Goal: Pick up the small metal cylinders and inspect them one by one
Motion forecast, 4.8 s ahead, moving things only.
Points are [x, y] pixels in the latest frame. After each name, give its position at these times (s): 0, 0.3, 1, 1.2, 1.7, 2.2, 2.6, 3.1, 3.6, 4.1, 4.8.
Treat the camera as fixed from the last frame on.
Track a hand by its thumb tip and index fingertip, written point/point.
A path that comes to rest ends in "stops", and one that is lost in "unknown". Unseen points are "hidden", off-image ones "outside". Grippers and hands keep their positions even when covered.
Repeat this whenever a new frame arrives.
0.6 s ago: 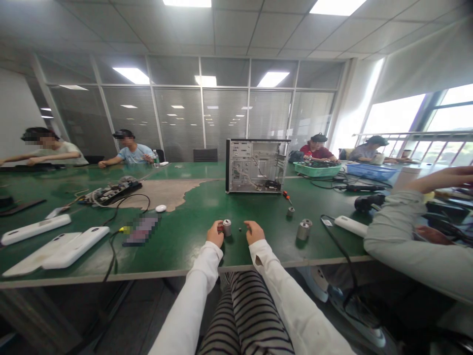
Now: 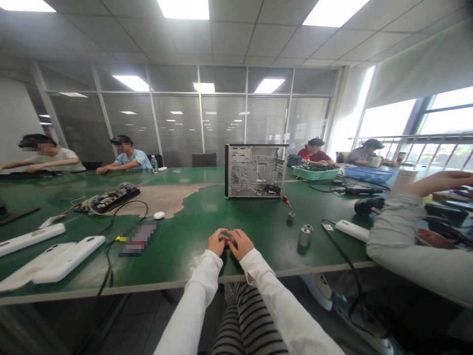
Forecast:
small silver metal cylinder: [228, 238] [252, 238] [312, 240] stops
small silver metal cylinder: [304, 238] [304, 238] [304, 238] [304, 238] [304, 238] [304, 238] [304, 238] [304, 238] [302, 234] [295, 233] [241, 231]
right hand: [231, 243]/[227, 232] [251, 246]/[248, 236] [313, 246]/[321, 234] [273, 247]/[269, 235] [250, 243]/[242, 245] [322, 231]/[322, 229] [316, 232]/[315, 232] [314, 232]/[314, 234] [299, 233]/[304, 227] [293, 232]/[294, 228] [242, 238]/[239, 223]

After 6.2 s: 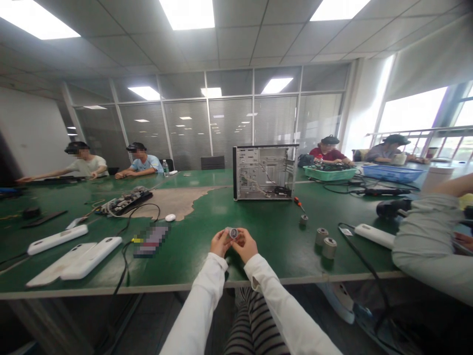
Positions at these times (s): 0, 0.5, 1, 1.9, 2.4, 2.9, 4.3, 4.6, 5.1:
small silver metal cylinder: [234, 234] [236, 232] [230, 233] [224, 230] [230, 233] [237, 238] stops
left hand: [227, 229]/[227, 231] [232, 231]/[234, 235] [222, 229]/[232, 233] [219, 228]/[224, 231] [237, 240]/[226, 230] [237, 247]/[240, 230] [240, 246]/[234, 233] [240, 245]/[234, 233] [233, 248]/[235, 233]
right hand: [233, 243]/[236, 231] [237, 238]/[239, 231] [239, 236]/[242, 229] [241, 236]/[241, 232] [241, 239]/[239, 233] [242, 244]/[238, 235] [248, 230]/[246, 230] [257, 242]/[256, 242] [272, 248]/[267, 241]

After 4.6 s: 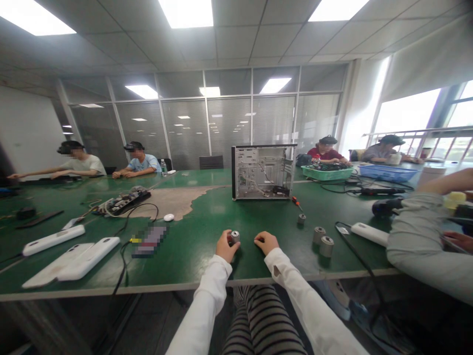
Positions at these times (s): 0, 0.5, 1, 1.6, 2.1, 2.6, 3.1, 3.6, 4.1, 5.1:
small silver metal cylinder: [326, 247] [326, 247] [326, 247] [326, 247] [326, 247] [326, 247] hidden hidden hidden [249, 238]
small silver metal cylinder: [234, 237] [235, 238] [240, 240] [276, 239] [308, 238] stops
right hand: [256, 241]/[255, 242] [271, 247]/[266, 240] [248, 249]/[244, 232] [286, 239]/[283, 230] [270, 247]/[262, 234] [273, 242]/[267, 242] [313, 228]/[309, 226] [312, 227]/[308, 226] [309, 229]/[307, 228] [248, 245]/[246, 225]

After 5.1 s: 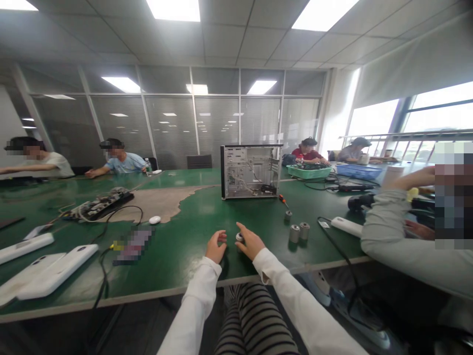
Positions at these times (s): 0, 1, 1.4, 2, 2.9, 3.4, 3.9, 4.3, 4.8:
small silver metal cylinder: [240, 238] [223, 233] [224, 232] [231, 232] [221, 230] [220, 232] [219, 233] [222, 233] [217, 230]
left hand: [224, 247]/[226, 233] [224, 231]/[219, 228] [218, 229]/[221, 231] [223, 229]/[231, 232] [213, 227]/[224, 232] [225, 232]/[217, 230] [226, 236]/[211, 226] [229, 235]/[216, 227] [211, 228]/[220, 230]
right hand: [238, 245]/[237, 225] [237, 230]/[236, 226] [224, 241]/[227, 228] [227, 237]/[229, 228] [232, 234]/[232, 229] [231, 235]/[230, 232] [230, 235]/[229, 232] [233, 232]/[231, 231] [234, 231]/[231, 232]

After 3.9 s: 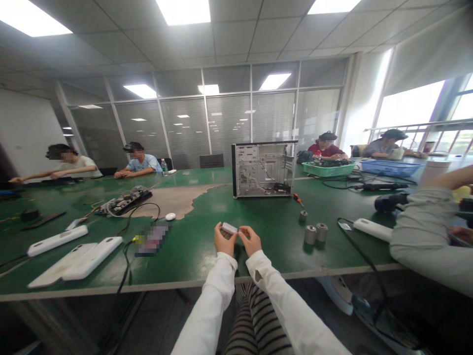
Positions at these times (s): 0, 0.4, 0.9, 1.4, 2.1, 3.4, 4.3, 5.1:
small silver metal cylinder: [230, 230] [232, 230] [228, 227] [236, 231] [241, 235] [240, 236] [241, 235] [257, 242]
left hand: [237, 233]/[222, 223] [240, 233]/[227, 224] [222, 225]/[231, 227] unknown
right hand: [240, 233]/[240, 229] [244, 230]/[241, 229] [245, 228]/[242, 229] [248, 228]/[245, 229] [248, 231]/[246, 229] [247, 229]/[245, 228] [270, 245]/[268, 238] [257, 249]/[256, 235]

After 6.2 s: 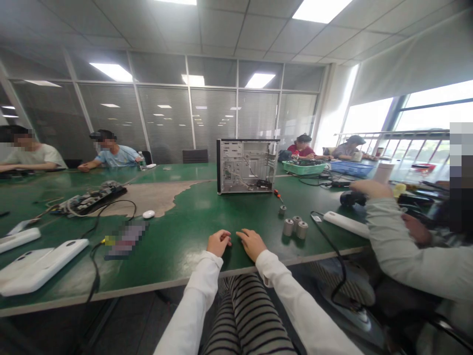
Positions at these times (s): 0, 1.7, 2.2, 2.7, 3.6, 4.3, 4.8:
small silver metal cylinder: [288, 228] [288, 228] [286, 228] [289, 226] [228, 228] [223, 224] [227, 227]
left hand: [228, 238]/[231, 236] [232, 252]/[236, 243] unknown
right hand: [245, 241]/[237, 234] [301, 221]/[300, 213] [285, 233]/[281, 224] [280, 233]/[281, 221] [244, 235]/[238, 233] [233, 233]/[232, 224] [229, 234]/[231, 226]

